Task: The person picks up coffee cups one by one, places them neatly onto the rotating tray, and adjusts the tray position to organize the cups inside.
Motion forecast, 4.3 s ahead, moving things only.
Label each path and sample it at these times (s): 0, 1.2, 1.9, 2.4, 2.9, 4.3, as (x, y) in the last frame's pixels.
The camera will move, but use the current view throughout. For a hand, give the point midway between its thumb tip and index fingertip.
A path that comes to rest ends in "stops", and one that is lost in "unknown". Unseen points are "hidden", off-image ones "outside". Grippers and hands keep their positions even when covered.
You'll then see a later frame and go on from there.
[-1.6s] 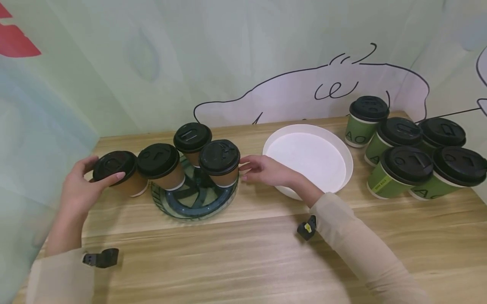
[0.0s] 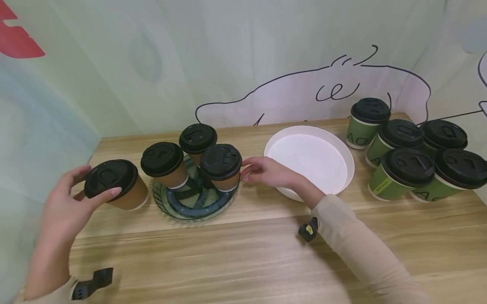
brown paper coffee cup with black lid: (118, 184) (126, 196) (157, 190) (171, 188) (180, 189) (183, 191)
left hand: (97, 174) (104, 184) (136, 178) (152, 178) (163, 179) (166, 181)

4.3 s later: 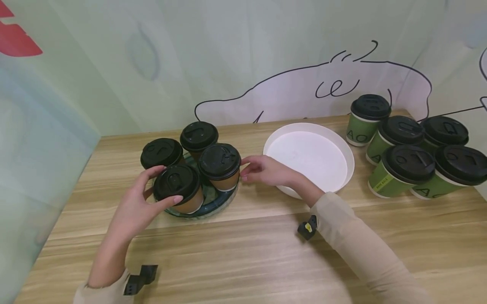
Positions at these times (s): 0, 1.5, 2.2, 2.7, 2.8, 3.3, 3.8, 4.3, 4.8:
left hand: (165, 179) (160, 177) (155, 171) (160, 167) (162, 166) (173, 161) (191, 156) (220, 156) (246, 160)

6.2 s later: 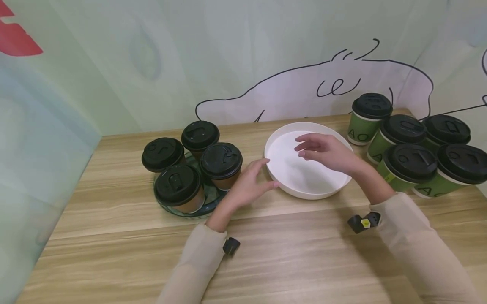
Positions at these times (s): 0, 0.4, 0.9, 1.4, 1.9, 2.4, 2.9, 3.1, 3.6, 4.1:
right hand: (288, 149) (292, 150) (299, 152) (309, 149) (322, 144) (343, 140) (365, 142) (373, 143) (385, 145) (392, 148)

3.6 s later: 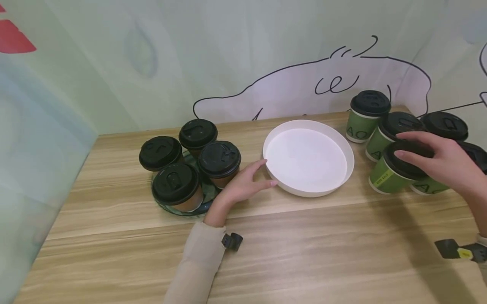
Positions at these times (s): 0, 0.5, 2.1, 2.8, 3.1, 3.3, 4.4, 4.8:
green paper coffee cup with black lid: (399, 169) (399, 169) (395, 166) (394, 153) (390, 147) (379, 146) (334, 146) (321, 147)
right hand: (383, 143) (390, 146) (385, 148) (378, 136) (373, 127) (364, 126) (325, 129) (311, 131)

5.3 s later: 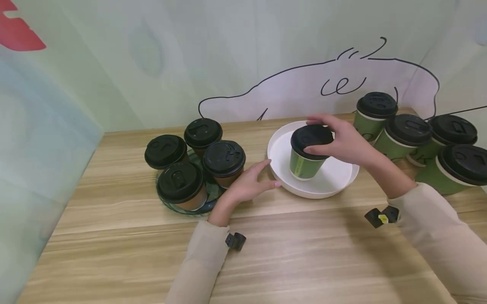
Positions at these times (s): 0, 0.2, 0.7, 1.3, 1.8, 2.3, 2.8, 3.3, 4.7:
green paper coffee cup with black lid: (310, 152) (305, 152) (296, 150) (291, 150) (292, 151) (289, 146) (288, 143) (287, 140) (293, 127)
right hand: (296, 135) (291, 135) (282, 134) (276, 135) (282, 132) (300, 128) (315, 129) (329, 131) (381, 133)

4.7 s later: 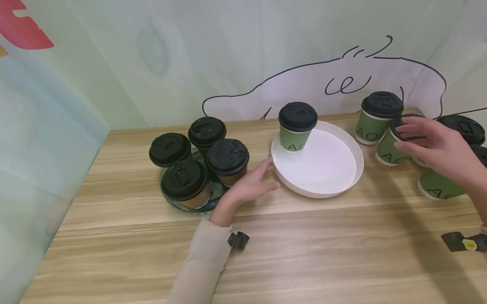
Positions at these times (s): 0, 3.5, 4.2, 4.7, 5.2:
green paper coffee cup with black lid: (297, 127) (310, 121) stops
green paper coffee cup with black lid: (446, 180) hidden (439, 174) (430, 169) (418, 160)

